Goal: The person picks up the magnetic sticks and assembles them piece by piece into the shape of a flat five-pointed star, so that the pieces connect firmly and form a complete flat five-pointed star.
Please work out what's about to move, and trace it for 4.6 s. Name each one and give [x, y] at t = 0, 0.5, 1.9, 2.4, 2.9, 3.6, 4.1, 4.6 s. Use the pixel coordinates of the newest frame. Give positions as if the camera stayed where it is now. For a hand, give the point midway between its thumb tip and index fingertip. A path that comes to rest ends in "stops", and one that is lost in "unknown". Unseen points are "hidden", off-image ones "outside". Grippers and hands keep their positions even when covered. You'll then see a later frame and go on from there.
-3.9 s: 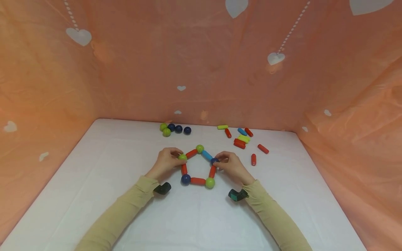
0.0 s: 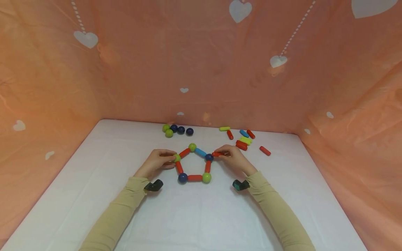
red magnetic stick: [242, 147] [242, 147] [241, 147] [239, 148] [223, 160] [212, 170] stops
right hand: [214, 155] [216, 157] [239, 148] [236, 149] [221, 161] [209, 170] [210, 169] [217, 152]

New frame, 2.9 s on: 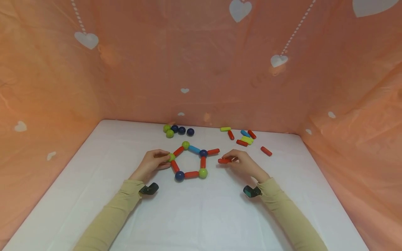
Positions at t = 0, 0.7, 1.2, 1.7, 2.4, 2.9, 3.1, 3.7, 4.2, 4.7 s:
pentagon frame of magnetic sticks and balls: [188, 162] [188, 162] [188, 163] [188, 162] [189, 163] [190, 165] [193, 166] [198, 169] [203, 170] [207, 171]
red magnetic stick: [214, 151] [213, 151] [213, 152] [213, 152] [214, 154] [213, 152] [213, 151] [209, 148] [205, 146] [199, 147]
red magnetic stick: [224, 160] [213, 170] [213, 171] [214, 171] [214, 171] [217, 168] [220, 166] [221, 160] [220, 154] [216, 150]
left hand: [167, 155] [167, 155] [168, 155] [168, 156] [168, 157] [169, 163] [171, 167] [177, 167] [180, 167] [178, 162]
right hand: [222, 162] [210, 171] [211, 169] [218, 152] [216, 154] [226, 160] [225, 166] [217, 169] [217, 164] [217, 159]

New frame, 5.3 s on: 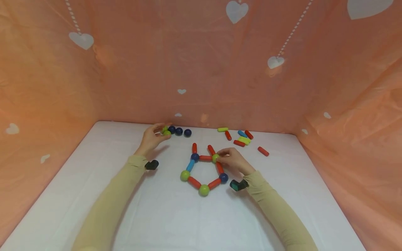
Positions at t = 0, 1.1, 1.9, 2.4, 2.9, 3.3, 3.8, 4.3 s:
red magnetic stick: [195, 149] [185, 154] [184, 154] [184, 155] [186, 154] [188, 155] stops
red magnetic stick: [212, 150] [202, 151] [201, 151] stops
green magnetic ball: [167, 134] [177, 142] [182, 145] [182, 145] [185, 145] [188, 145] stops
left hand: [165, 131] [176, 140] [179, 142] [179, 144] [183, 145] [186, 145] [189, 146] [187, 149]
right hand: [213, 158] [206, 157] [205, 157] [205, 157] [201, 152] stops

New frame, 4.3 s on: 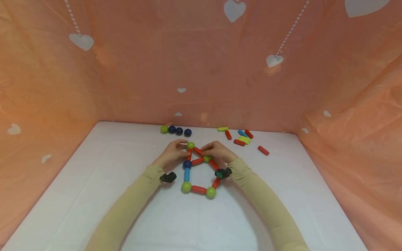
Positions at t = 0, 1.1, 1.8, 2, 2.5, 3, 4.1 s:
pentagon frame of magnetic sticks and balls: [202, 176] [196, 175] stops
red magnetic stick: [239, 143] [239, 143] [239, 143] [239, 142] [238, 145] [227, 147] [210, 155]
left hand: [187, 148] [177, 161] stops
right hand: [199, 153] [199, 156] [233, 141] [236, 141] [234, 145] [222, 148] [204, 157]

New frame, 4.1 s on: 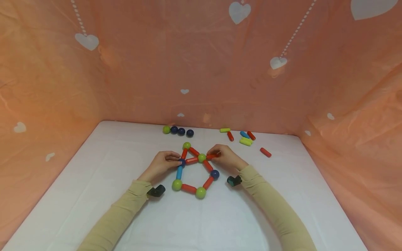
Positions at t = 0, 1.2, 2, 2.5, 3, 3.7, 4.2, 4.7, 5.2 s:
red magnetic stick: [266, 152] hidden [265, 151] [259, 149] [233, 157] [220, 165] stops
left hand: [178, 160] [178, 160] [178, 160] [178, 161] [178, 160] [178, 161] [179, 160] [178, 154] [177, 144]
right hand: [206, 158] [254, 147] [261, 152] [254, 149] [231, 154] [218, 162] [218, 163] stops

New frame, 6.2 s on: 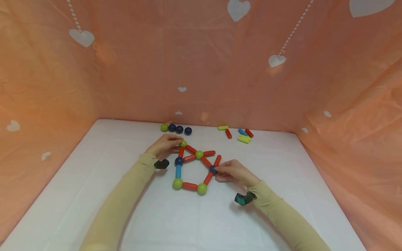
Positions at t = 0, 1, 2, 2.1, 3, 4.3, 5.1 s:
pentagon frame of magnetic sticks and balls: [195, 172] [215, 172] stops
red magnetic stick: [182, 152] [192, 181] stops
red magnetic stick: [191, 150] [190, 170] stops
green magnetic ball: [183, 144] [182, 177] stops
red magnetic stick: [209, 153] [198, 154] stops
red magnetic stick: [217, 160] [208, 150] stops
green magnetic ball: [164, 128] [164, 128] [164, 128] [164, 128] [162, 127] [193, 142] [199, 145]
left hand: [180, 141] [176, 175] [165, 126] [166, 126] [162, 126] [190, 140] [196, 142]
right hand: [213, 171] [216, 153] stops

